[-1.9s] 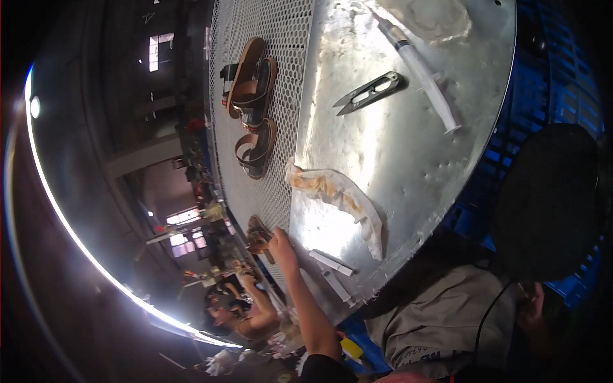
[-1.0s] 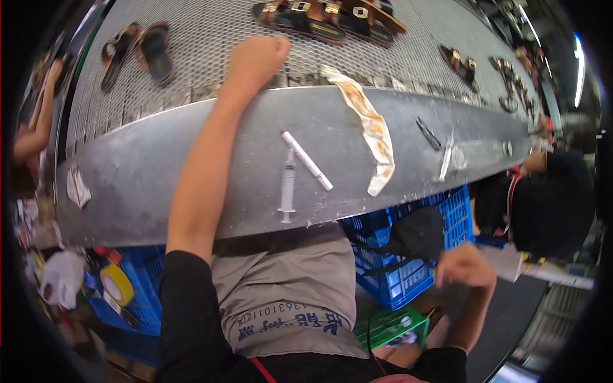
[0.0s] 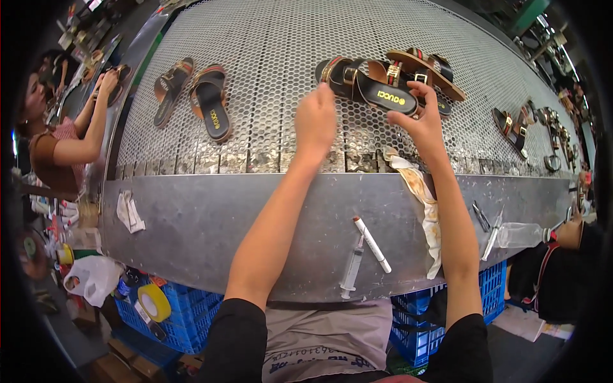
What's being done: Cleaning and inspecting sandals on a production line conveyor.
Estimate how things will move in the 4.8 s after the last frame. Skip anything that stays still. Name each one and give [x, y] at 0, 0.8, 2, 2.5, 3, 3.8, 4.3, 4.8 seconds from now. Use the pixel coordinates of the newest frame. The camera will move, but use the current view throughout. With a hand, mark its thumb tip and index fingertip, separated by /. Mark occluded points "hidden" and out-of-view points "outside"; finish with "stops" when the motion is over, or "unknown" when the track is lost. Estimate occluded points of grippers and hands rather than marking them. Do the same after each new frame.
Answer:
black buckled slide sandal with striped strap: [366, 84] [331, 93] [361, 93] [363, 94] [330, 93] stops
black buckled slide sandal with striped strap: [427, 71] [427, 71] [427, 71] [427, 71] [427, 71] [427, 71] [402, 64] [410, 71]
stained white cloth strip: [421, 201] [421, 201] [421, 201] [421, 201] [421, 201] [421, 201] [438, 204] [442, 212]
left hand: [326, 88]/[328, 107] [268, 77]/[289, 60] [339, 84]/[356, 59] unknown
right hand: [389, 113]/[408, 85] [373, 128]/[380, 85] [377, 125]/[382, 97] [372, 128]/[371, 102] [379, 128]/[376, 101] [410, 110]/[418, 90] [421, 100]/[425, 93] [457, 88]/[450, 85]

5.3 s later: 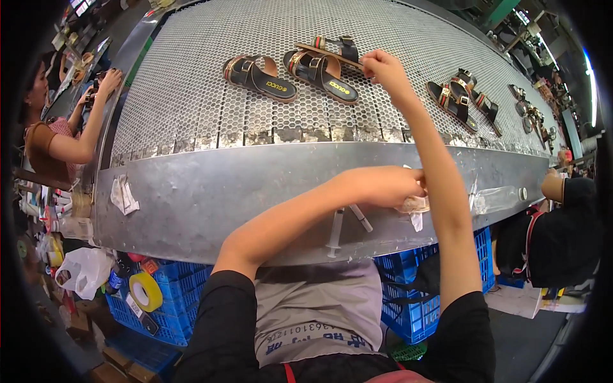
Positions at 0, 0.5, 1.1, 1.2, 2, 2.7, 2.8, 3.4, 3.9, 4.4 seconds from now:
black buckled slide sandal with striped strap: [321, 76] [321, 76] [321, 76] [321, 76] [321, 76] [321, 76] [321, 76] [321, 76] [321, 76] [308, 76]
stained white cloth strip: [415, 204] [397, 201] stops
left hand: [406, 197]/[421, 195] [279, 111]/[343, 73] unknown
right hand: [362, 61]/[361, 63] [333, 103]/[341, 82] [333, 107]/[336, 84] [333, 107]/[336, 84] [334, 111]/[334, 89] [344, 112]/[342, 90] [344, 113]/[342, 92] [352, 112]/[349, 96] [356, 113]/[353, 101] [362, 115]/[359, 103]

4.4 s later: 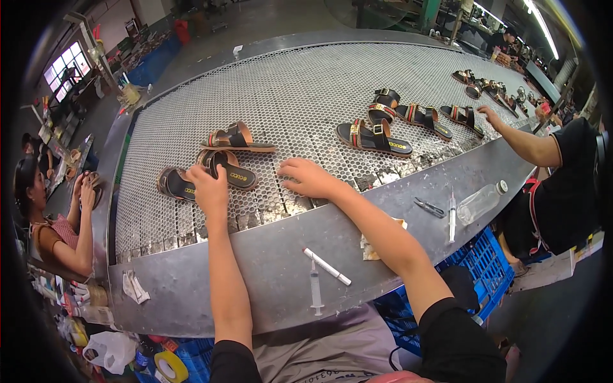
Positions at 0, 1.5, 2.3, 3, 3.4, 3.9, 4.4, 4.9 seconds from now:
black buckled slide sandal with striped strap: [226, 169] [284, 131] [279, 129] [256, 170] [250, 167] [253, 174] [254, 184] [254, 187]
left hand: [219, 166]/[206, 168] [276, 152]/[267, 146] [275, 153]/[262, 140] [201, 149]/[219, 126] [193, 143]/[198, 115] [179, 148]/[186, 120] [188, 143]/[198, 124] [183, 144]/[203, 123]
right hand: [285, 185]/[280, 174] [303, 158]/[300, 140] [299, 164]/[295, 141] [301, 185]/[291, 174] [327, 181]/[307, 162] [350, 193]/[330, 169] [346, 210]/[325, 179] [343, 216]/[322, 188]

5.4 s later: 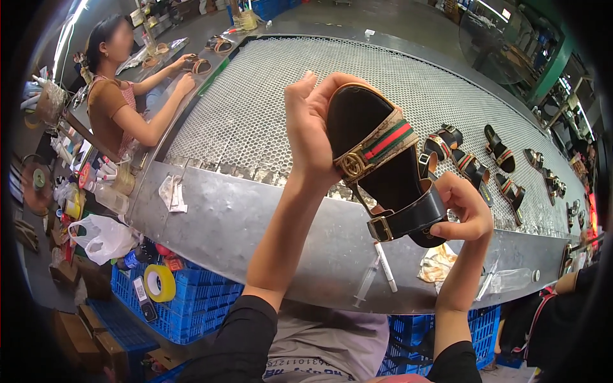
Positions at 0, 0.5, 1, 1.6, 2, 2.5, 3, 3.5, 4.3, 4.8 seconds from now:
black buckled slide sandal with striped strap: [387, 165] [346, 194] [281, 238] [283, 247] [285, 250] [283, 244] stops
stained white cloth strip: [438, 265] [438, 265] [438, 265] [438, 265] [438, 265] [443, 268] [371, 372] [352, 367] [346, 352] [351, 356]
left hand: [304, 70]/[362, 87] [268, 160]/[280, 133] [297, 277]/[286, 246] [281, 297]/[296, 272] [284, 301]/[300, 276] [282, 294]/[299, 268] [382, 347]/[388, 330] [363, 341]/[365, 335] [345, 350]/[356, 329] [336, 361]/[366, 339]
right hand: [434, 231]/[430, 199] [376, 237]/[370, 212] [426, 284]/[417, 286] [474, 301]/[467, 295] [474, 303]/[469, 297] [454, 270]/[461, 260] [387, 354]/[399, 353] [395, 357]/[373, 341] [355, 358]/[358, 349] [359, 362]/[360, 356]

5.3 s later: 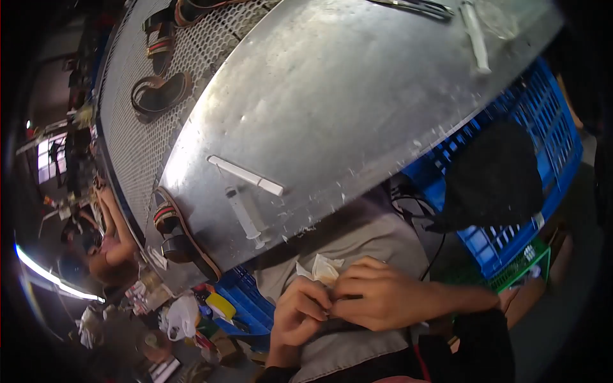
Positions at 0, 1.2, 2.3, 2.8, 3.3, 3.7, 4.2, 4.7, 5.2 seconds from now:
stained white cloth strip: [321, 271] [344, 248] [381, 276] [380, 277] [379, 283] [378, 289] [394, 213] hidden [551, 29]
left hand: [320, 317]/[322, 318] [366, 278]/[364, 266] [376, 287]/[371, 277] [368, 266]/[357, 270] [357, 255]/[355, 263] [350, 250]/[355, 254] [379, 256]/[382, 254] [194, 258]/[191, 252] [191, 249]/[188, 242]
right hand: [345, 320]/[345, 315] [371, 281]/[373, 263] [390, 281]/[383, 264] [374, 296]/[371, 281] [377, 287]/[370, 280] [372, 273]/[363, 271] [384, 162]/[368, 168] unknown

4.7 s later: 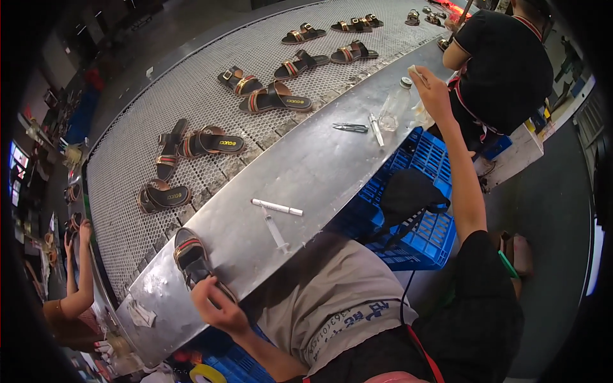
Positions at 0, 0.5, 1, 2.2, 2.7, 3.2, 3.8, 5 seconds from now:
black buckled slide sandal with striped strap: [198, 266] [198, 266] [198, 266] [198, 266] [198, 266] [214, 242] [253, 288] [259, 291]
stained white cloth strip: [420, 103] [415, 112] [429, 120] [430, 119] [426, 131] [360, 210] [287, 251] [254, 244]
clear plastic bottle: [396, 105] [399, 105] [419, 98] [406, 95] [400, 101] stops
left hand: [210, 288]/[209, 280] [185, 304]/[182, 297] [189, 298]/[188, 292] unknown
right hand: [413, 73]/[415, 69] [404, 92]/[413, 82] [430, 79]/[436, 81] [409, 73]/[415, 70] [427, 78]/[420, 82] [348, 190]/[333, 186] [314, 264]/[283, 250] [284, 256]/[256, 247]

